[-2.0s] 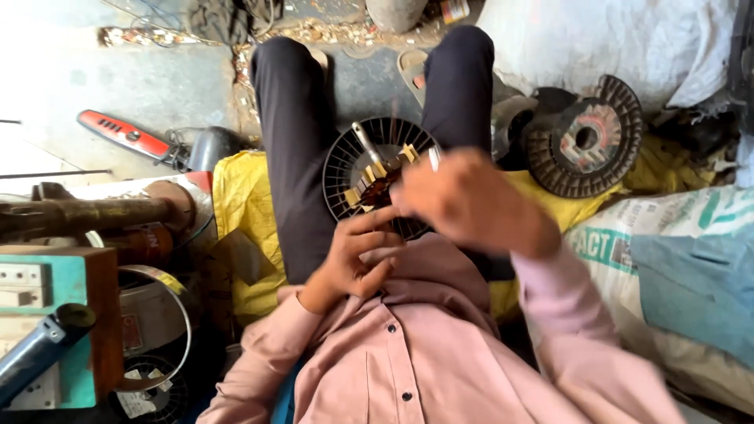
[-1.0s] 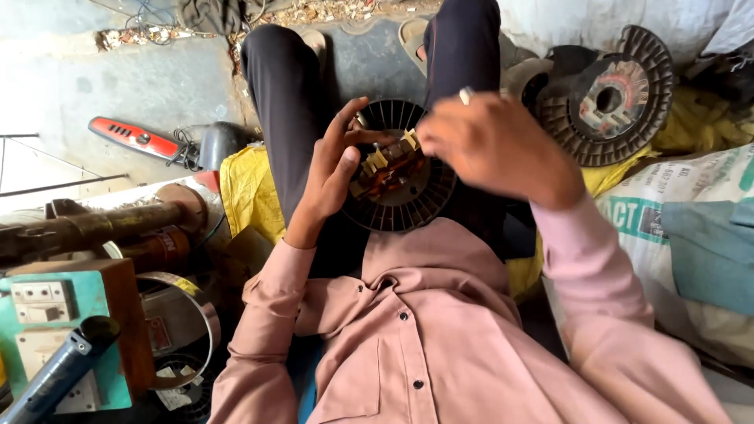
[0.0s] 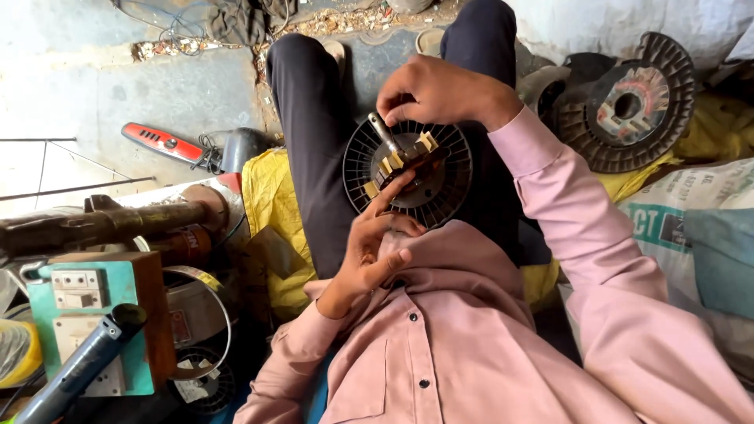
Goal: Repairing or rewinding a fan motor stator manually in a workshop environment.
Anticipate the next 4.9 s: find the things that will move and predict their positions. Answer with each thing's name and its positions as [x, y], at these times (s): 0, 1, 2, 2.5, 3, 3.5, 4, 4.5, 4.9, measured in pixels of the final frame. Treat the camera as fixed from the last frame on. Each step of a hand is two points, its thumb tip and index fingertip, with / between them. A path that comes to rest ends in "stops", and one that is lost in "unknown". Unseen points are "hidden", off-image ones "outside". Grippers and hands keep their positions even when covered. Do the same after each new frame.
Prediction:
fan motor stator with steel shaft: [402, 166] [403, 156] [457, 188] [414, 175] [412, 175] [402, 178] [397, 176] [373, 159] [372, 172]
thin copper winding wire: [392, 133] [412, 204] [409, 151] [407, 126] [382, 99] [383, 108] [408, 143] [389, 200] [369, 138]
left hand: [406, 250]/[410, 237] [359, 157]/[353, 142] [417, 225]/[429, 228] [389, 185]/[383, 179] [374, 138]/[370, 134] [379, 98]/[371, 94] [401, 148]/[379, 134] [356, 172]/[354, 173] [377, 237]/[382, 237]
right hand: [385, 122]/[383, 115] [421, 228]/[424, 226] unknown

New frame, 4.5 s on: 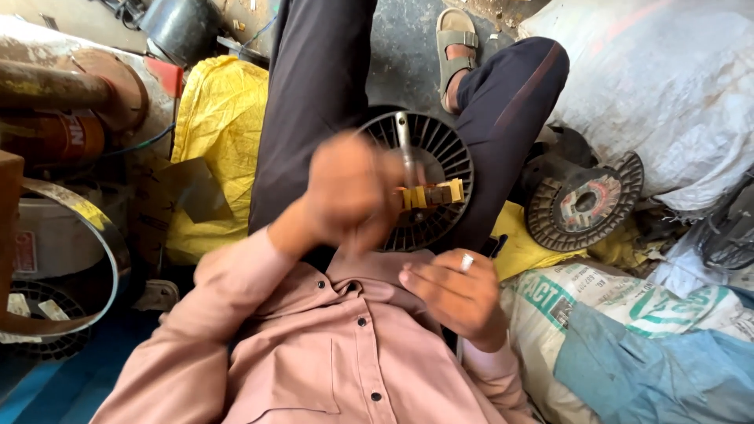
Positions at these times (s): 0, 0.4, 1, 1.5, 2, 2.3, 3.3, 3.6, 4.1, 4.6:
fan motor stator with steel shaft: [422, 197] [408, 205] [404, 213] [400, 209] [396, 215] [399, 232] [406, 207] [402, 213] [400, 219] [411, 218]
thin copper winding wire: [410, 245] [420, 162] [453, 139] [409, 252] [418, 150] [446, 139] [448, 227] [415, 256] [422, 148] [423, 139]
left hand: [389, 196]/[392, 203] [381, 283]/[385, 283] [410, 190]/[434, 145] [371, 171]/[397, 159] [391, 269]/[385, 279] [380, 267]/[396, 235] [400, 178]/[426, 156] [386, 278]/[387, 264] [372, 300]/[384, 297] [389, 322]/[394, 307]
right hand: [411, 277]/[409, 268] [425, 146]/[426, 139] [465, 124]/[474, 120] [406, 278]/[400, 282] [421, 116]/[427, 109] [460, 111]/[466, 104] [453, 230]/[457, 235] [417, 276]/[414, 282] [426, 118]/[431, 109] [417, 101]/[422, 94]

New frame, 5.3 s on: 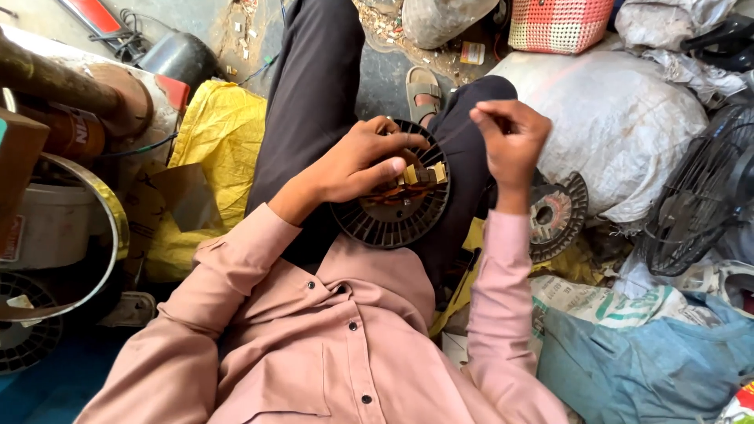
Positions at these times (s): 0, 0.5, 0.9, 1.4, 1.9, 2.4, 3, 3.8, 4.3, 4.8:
fan motor stator with steel shaft: [404, 180] [397, 180] [392, 185] [399, 181] [396, 181] [381, 187] [376, 187] [396, 175] [389, 178] [402, 175]
thin copper winding wire: [454, 133] [410, 221] [412, 181] [414, 139] [447, 176] [430, 192] [392, 148] [454, 175] [443, 158] [405, 130]
left hand: [404, 164]/[426, 141] [381, 138]/[404, 137] [376, 272]/[382, 264] [373, 234]/[384, 227] [387, 151]/[410, 147] [340, 140]/[361, 145] [361, 253]/[369, 245] [381, 138]/[403, 127] [372, 240]/[370, 239] [378, 233]/[385, 226]
right hand: [472, 110]/[477, 107] [416, 233]/[418, 233] [413, 190]/[412, 190] [416, 114]/[420, 107] [460, 172]/[466, 176] [383, 246]/[384, 245] [392, 131]/[395, 123] [419, 206]/[425, 206] [401, 228]/[405, 229] [408, 116]/[412, 111]

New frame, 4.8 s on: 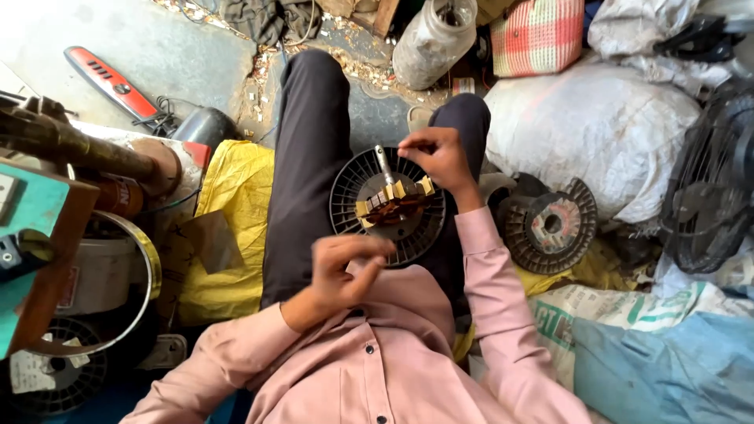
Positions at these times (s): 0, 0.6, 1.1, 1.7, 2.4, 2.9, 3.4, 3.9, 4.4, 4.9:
fan motor stator with steel shaft: [395, 201] [394, 201] [390, 207] [384, 210] [386, 205] [383, 207] [384, 208] [376, 206] [381, 209] [384, 207]
thin copper winding wire: [398, 166] [418, 205] [409, 190] [400, 175] [396, 235] [388, 175] [420, 170] [391, 234] [387, 180] [415, 177]
left hand: [380, 255]/[386, 250] [378, 153]/[398, 162] [383, 286]/[389, 274] [366, 196]/[387, 177] [361, 212]/[360, 198] [372, 268]/[381, 270] [377, 178]/[396, 152] [360, 211]/[355, 199] [379, 267]/[365, 265] [372, 183]/[385, 169]
right hand: [399, 154]/[401, 149] [424, 209]/[428, 207] [401, 217]/[402, 214] [403, 157]/[405, 150] [396, 244]/[399, 245] [383, 162]/[384, 157] [428, 162]/[433, 157] [390, 244]/[392, 244] [383, 166]/[382, 161] [423, 166]/[427, 162]

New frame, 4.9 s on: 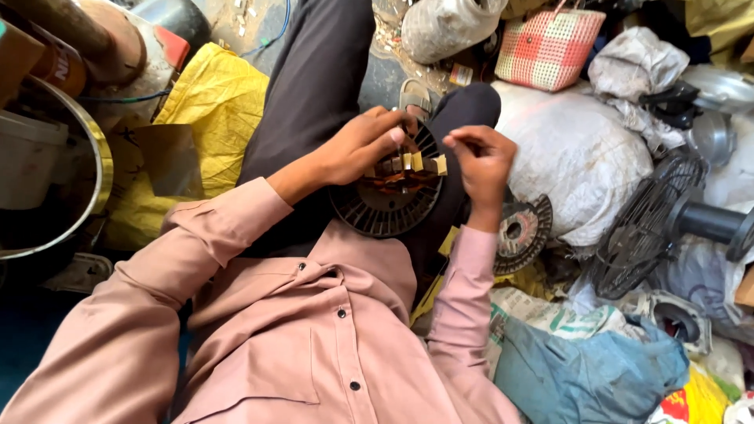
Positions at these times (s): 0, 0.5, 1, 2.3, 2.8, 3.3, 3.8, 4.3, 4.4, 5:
thin copper winding wire: [434, 147] [448, 166] [412, 136] hidden [421, 138] [449, 171] [413, 140] [421, 138] [428, 136] [409, 208]
left hand: [402, 141]/[412, 129] [379, 152]/[380, 142] [388, 240]/[387, 242] [394, 231]/[395, 224] [409, 141]/[427, 118] [390, 121]/[405, 123] [384, 229]/[391, 222] [411, 147]/[425, 130] [410, 140]/[422, 130] [387, 188]/[383, 173]
right hand: [445, 138]/[451, 136] [406, 210]/[407, 207] [410, 114]/[413, 109] [421, 143]/[425, 141] [428, 123]/[433, 118] [416, 206]/[419, 206] [414, 123]/[422, 120] [428, 125]/[431, 120] [436, 126]/[441, 122] [406, 236]/[400, 231]

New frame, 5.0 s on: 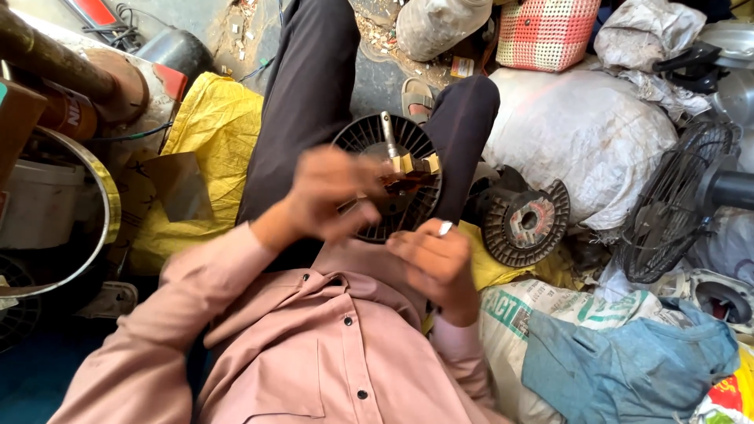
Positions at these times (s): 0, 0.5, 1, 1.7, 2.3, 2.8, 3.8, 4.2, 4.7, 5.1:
thin copper winding wire: [403, 218] [404, 144] [431, 141] [447, 158] [403, 142] [431, 180] [413, 148] [429, 172] [407, 196] [404, 148]
left hand: [378, 201]/[373, 186] [387, 244]/[389, 231] [400, 137]/[410, 135] [380, 256]/[394, 248] [370, 182]/[377, 171] [391, 144]/[407, 141] [385, 208]/[388, 187] [391, 142]/[407, 119] [381, 231]/[384, 224] [383, 236]/[388, 225]
right hand: [404, 245]/[396, 241] [401, 130]/[404, 123] [442, 134]/[447, 133] [415, 202]/[415, 203] [404, 131]/[407, 125] [438, 184]/[441, 187] [416, 133]/[419, 128] [437, 167]/[443, 167] [411, 202]/[413, 205] [404, 129]/[407, 125]

